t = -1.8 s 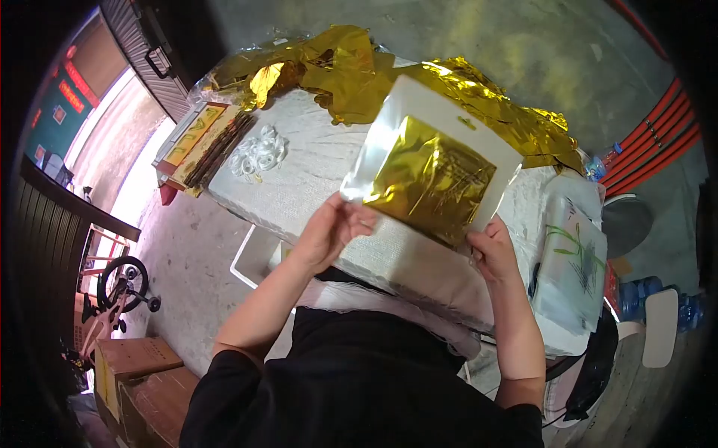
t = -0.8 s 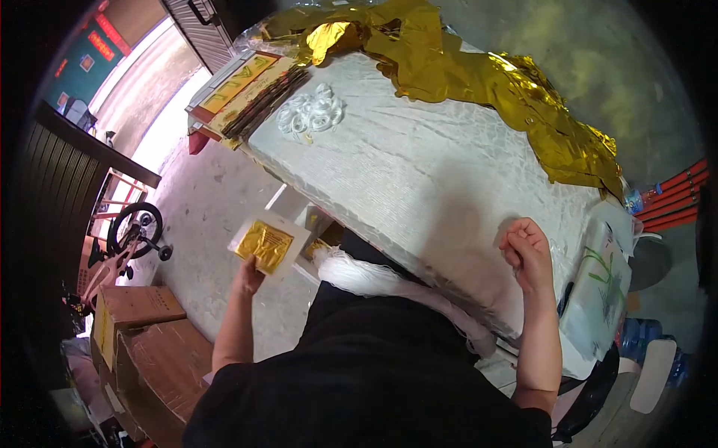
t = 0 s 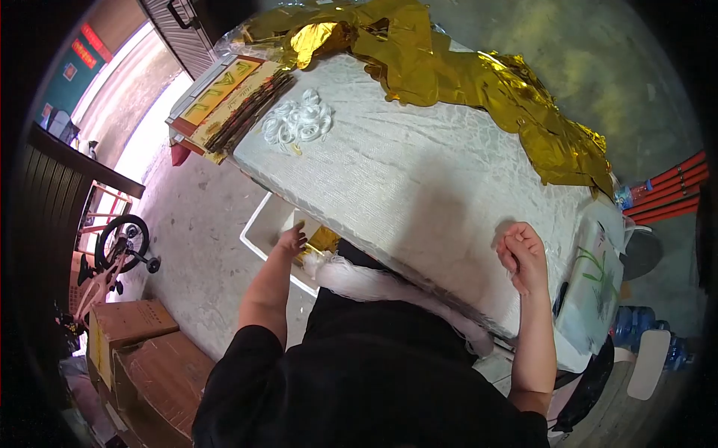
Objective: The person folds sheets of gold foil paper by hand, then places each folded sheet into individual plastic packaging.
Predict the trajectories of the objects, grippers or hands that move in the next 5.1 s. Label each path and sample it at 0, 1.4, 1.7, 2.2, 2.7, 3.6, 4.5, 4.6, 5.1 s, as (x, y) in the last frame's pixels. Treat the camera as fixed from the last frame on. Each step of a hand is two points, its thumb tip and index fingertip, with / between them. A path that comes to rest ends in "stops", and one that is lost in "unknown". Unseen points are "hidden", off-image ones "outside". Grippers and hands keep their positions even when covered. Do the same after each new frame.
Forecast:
gold foil letter A: (401, 58) (420, 43) (452, 140) (427, 146) (433, 169) (457, 188) (442, 181) stops
gold foil letter sheet: (462, 81) (462, 81) (462, 81) (462, 81) (462, 81) (462, 81) (445, 71) (442, 69) (448, 70)
left hand: (300, 220)/(301, 226) (454, 111)/(445, 107) (495, 241)/(499, 233) (373, 98)/(376, 65) (367, 90)/(368, 82) (416, 93)/(425, 82) (386, 70)/(380, 48) (387, 74)/(381, 58) (399, 82)/(392, 71)
right hand: (508, 236)/(508, 233) (463, 188)/(464, 167) (509, 166)/(511, 147) (469, 191)/(471, 163) (482, 221)/(484, 190) (498, 247)/(504, 211) (443, 95)/(443, 92) (442, 96)/(440, 94) (430, 87)/(431, 87)

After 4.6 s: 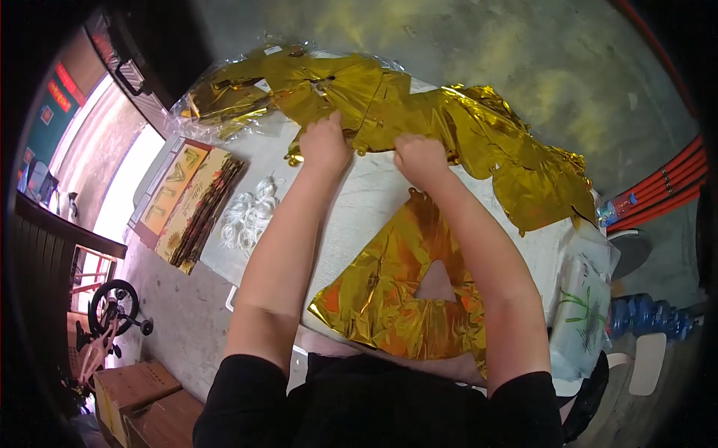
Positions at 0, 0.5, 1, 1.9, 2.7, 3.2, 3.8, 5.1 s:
gold foil letter A: (408, 280) (408, 280) (408, 280) (408, 280) (408, 280) (437, 298) (427, 268) (444, 289)
gold foil letter sheet: (404, 119) (408, 118) (408, 115) (417, 118) (576, 85) (594, 179) (512, 324) (474, 283)
left hand: (343, 141)/(335, 123) (358, 149)/(348, 135) (381, 152)/(379, 141) (384, 157)/(387, 138) (384, 151)/(387, 135) (427, 250)/(435, 228) (429, 231)/(424, 202) (397, 271)/(388, 273)
right hand: (406, 157)/(404, 154) (392, 147)/(393, 146) (386, 139)/(396, 144) (399, 135)/(401, 136) unknown

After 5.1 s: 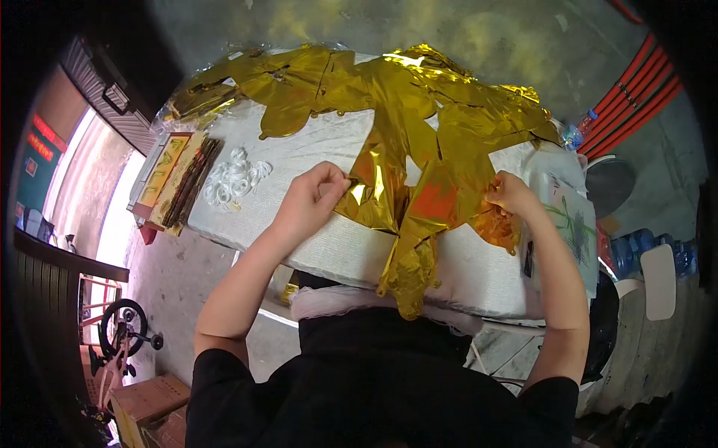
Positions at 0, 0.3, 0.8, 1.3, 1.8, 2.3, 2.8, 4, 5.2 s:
gold foil letter A: (384, 185) (381, 174) (380, 187) (374, 199) (387, 195) (375, 191) (340, 216) stops
gold foil letter sheet: (435, 204) (445, 203) (436, 209) (437, 206) (440, 202) (420, 194) (397, 218) (400, 199) (400, 199)
gold foil letter L: (477, 123) (477, 123) (477, 123) (477, 123) (477, 123) (477, 123) (477, 123) (477, 123) (488, 113)
left hand: (344, 184)/(337, 189) (330, 162)/(332, 167) (353, 225)/(354, 198) (330, 221)/(327, 193) (367, 206)/(376, 182) (364, 208)/(374, 182) (348, 210)/(358, 180) (352, 183)/(358, 171) (378, 143)/(382, 135)
right hand: (487, 195)/(496, 187) (488, 196)/(494, 187) (488, 193)/(495, 194) (491, 192)/(499, 189) (493, 164)/(502, 169) (422, 135)/(424, 120) (376, 168)/(386, 140) (373, 176)/(384, 146) (472, 136)/(473, 132)

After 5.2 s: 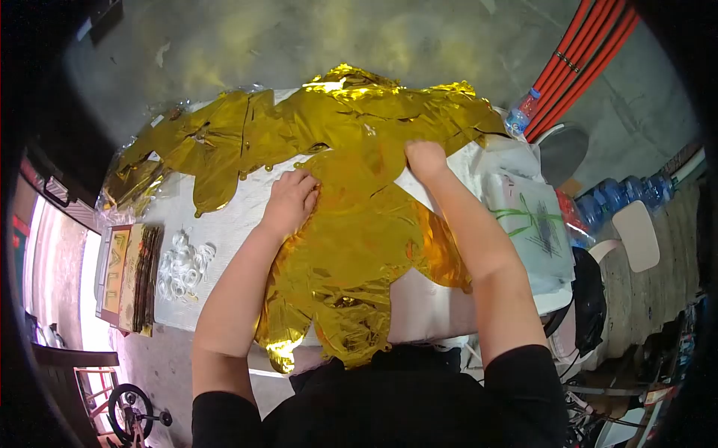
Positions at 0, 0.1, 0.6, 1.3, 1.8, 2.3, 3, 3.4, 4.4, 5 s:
gold foil letter L: (424, 125) (419, 120) (408, 128) (402, 138) (396, 142) (392, 144) (387, 146) (389, 146) (386, 142) (386, 141)
right hand: (411, 154)/(412, 149) (416, 146)/(419, 147) (391, 151)/(408, 144) (397, 137)/(403, 139) (398, 132)/(408, 137) (397, 132)/(403, 136) (398, 143)/(399, 141) (395, 147)/(403, 148) (385, 138)/(396, 141) (393, 146)/(403, 141)

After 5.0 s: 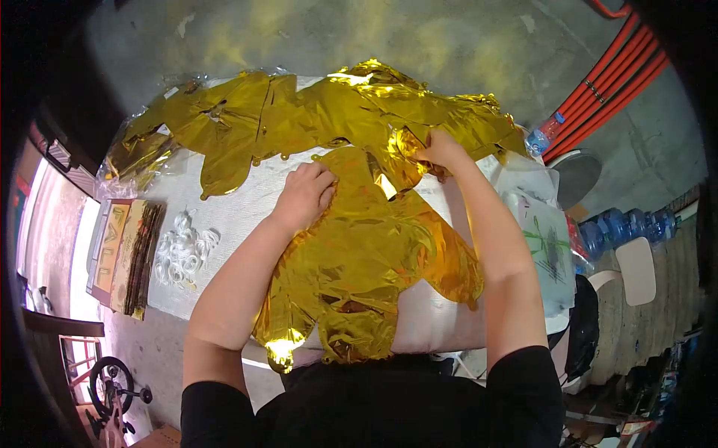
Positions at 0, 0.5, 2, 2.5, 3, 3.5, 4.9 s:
gold foil letter L: (413, 146) (414, 149) (373, 210) (367, 251) (365, 246) (360, 246) (356, 277)
left hand: (330, 190)/(333, 181) (330, 191)/(333, 181) (328, 194)/(331, 179) (321, 195)/(327, 182) (319, 195)/(328, 180) (313, 196)/(329, 177) (308, 242)/(310, 228)
right hand: (416, 151)/(426, 147) (426, 148)/(433, 148) (419, 293)/(394, 279) (430, 320)/(408, 294) (392, 164)/(393, 143) (387, 151)/(393, 152) (341, 251)/(340, 211)

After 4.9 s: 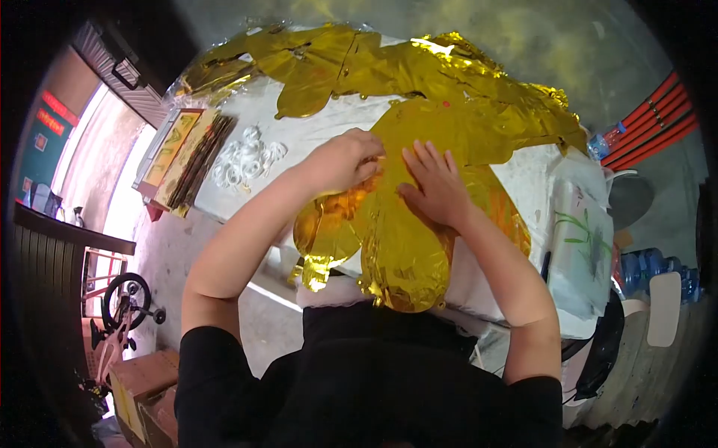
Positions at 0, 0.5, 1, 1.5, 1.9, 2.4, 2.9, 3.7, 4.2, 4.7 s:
left hand: (375, 167)/(379, 156) (379, 194)/(383, 173) (379, 196)/(383, 175) (380, 197)/(384, 175) (380, 191)/(387, 170) (384, 195)/(392, 174) (385, 197)/(388, 172) (381, 191)/(390, 175) stops

